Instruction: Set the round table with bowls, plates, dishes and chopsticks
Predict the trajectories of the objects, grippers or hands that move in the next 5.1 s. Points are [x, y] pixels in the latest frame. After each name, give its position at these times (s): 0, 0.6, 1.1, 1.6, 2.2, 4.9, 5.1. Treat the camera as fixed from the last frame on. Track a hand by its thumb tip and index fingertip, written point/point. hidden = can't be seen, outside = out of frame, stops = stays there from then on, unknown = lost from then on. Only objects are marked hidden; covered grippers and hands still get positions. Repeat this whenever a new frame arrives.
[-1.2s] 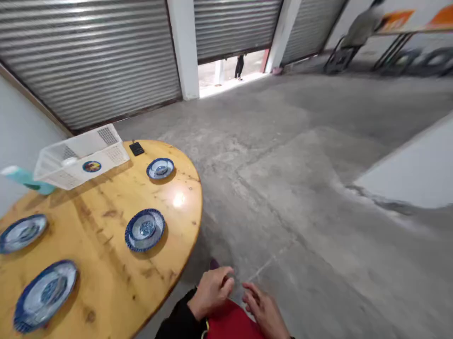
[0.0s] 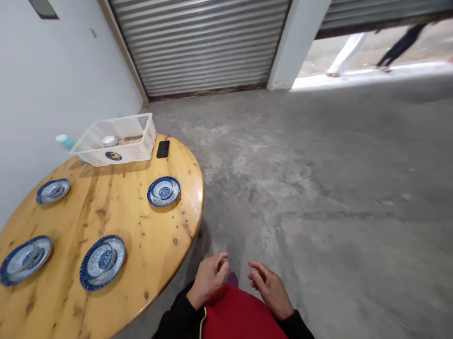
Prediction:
small white dish: [109, 140] [109, 140] [109, 140] [109, 140] [109, 140] [108, 123] [159, 140]
left hand: [226, 263]/[231, 260] [256, 207]/[258, 204] [257, 164]/[260, 163] [241, 136]/[241, 139] [216, 132]/[216, 133] [112, 118]/[104, 126] [163, 132]/[156, 144]
right hand: [252, 269]/[246, 266] [265, 218]/[261, 224] unknown

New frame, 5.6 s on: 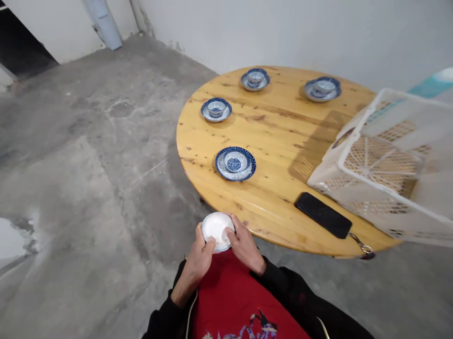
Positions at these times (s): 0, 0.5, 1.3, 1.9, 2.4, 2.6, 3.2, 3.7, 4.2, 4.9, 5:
small white dish: [217, 230] [202, 192] [242, 140] [259, 119] [264, 117] [265, 117] [265, 113] [268, 111] [289, 164] [262, 190] [263, 189]
left hand: [219, 237]/[210, 220] [200, 188]/[195, 183] [239, 127]/[239, 133] [251, 109]/[253, 112] [256, 111]/[260, 111] [258, 109]/[261, 109] [258, 108]/[260, 105] [252, 107]/[255, 104] [236, 123]/[240, 125] [226, 143]/[230, 147] [225, 143]/[229, 147]
right hand: [227, 230]/[220, 216] [212, 187]/[209, 176] [248, 137]/[251, 131] [257, 119]/[261, 119] unknown

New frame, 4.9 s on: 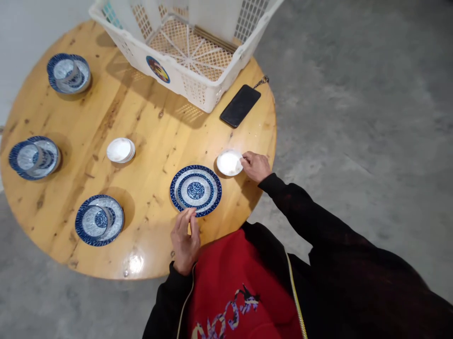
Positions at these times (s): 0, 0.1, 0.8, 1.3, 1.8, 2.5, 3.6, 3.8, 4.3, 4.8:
small white dish: [120, 150] [120, 150] [120, 150] [120, 150] [119, 158] [155, 224] stops
left hand: [193, 219]/[197, 212] [191, 220]/[196, 213] [165, 209]/[168, 202] [115, 170]/[116, 168] [115, 170]/[113, 164] [152, 237]/[149, 231] [130, 273]/[133, 262] [130, 283]/[133, 272] outside/[175, 326] outside
right hand: [242, 160]/[240, 161] [242, 158]/[240, 159] [227, 143]/[225, 143] [140, 150]/[141, 148] unknown

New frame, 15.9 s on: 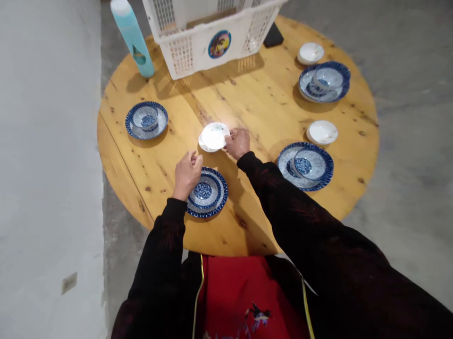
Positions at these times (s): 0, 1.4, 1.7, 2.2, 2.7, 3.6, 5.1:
small white dish: [216, 135] [245, 192] [244, 191] [244, 189] [245, 195] [245, 195] hidden
small white dish: [210, 142] [210, 142] [210, 142] [210, 142] [210, 142] [182, 159] [158, 158]
left hand: [201, 156]/[199, 153] [244, 207]/[245, 204] [246, 206]/[248, 204] [247, 207]/[248, 204] [244, 223]/[245, 219] [174, 179]/[175, 177] [149, 167]/[150, 165]
right hand: [225, 136]/[224, 138] [257, 194]/[253, 191] [257, 193]/[253, 189] [257, 189]/[254, 187] [246, 154]/[244, 153] [193, 161]/[191, 161] [170, 158]/[172, 159]

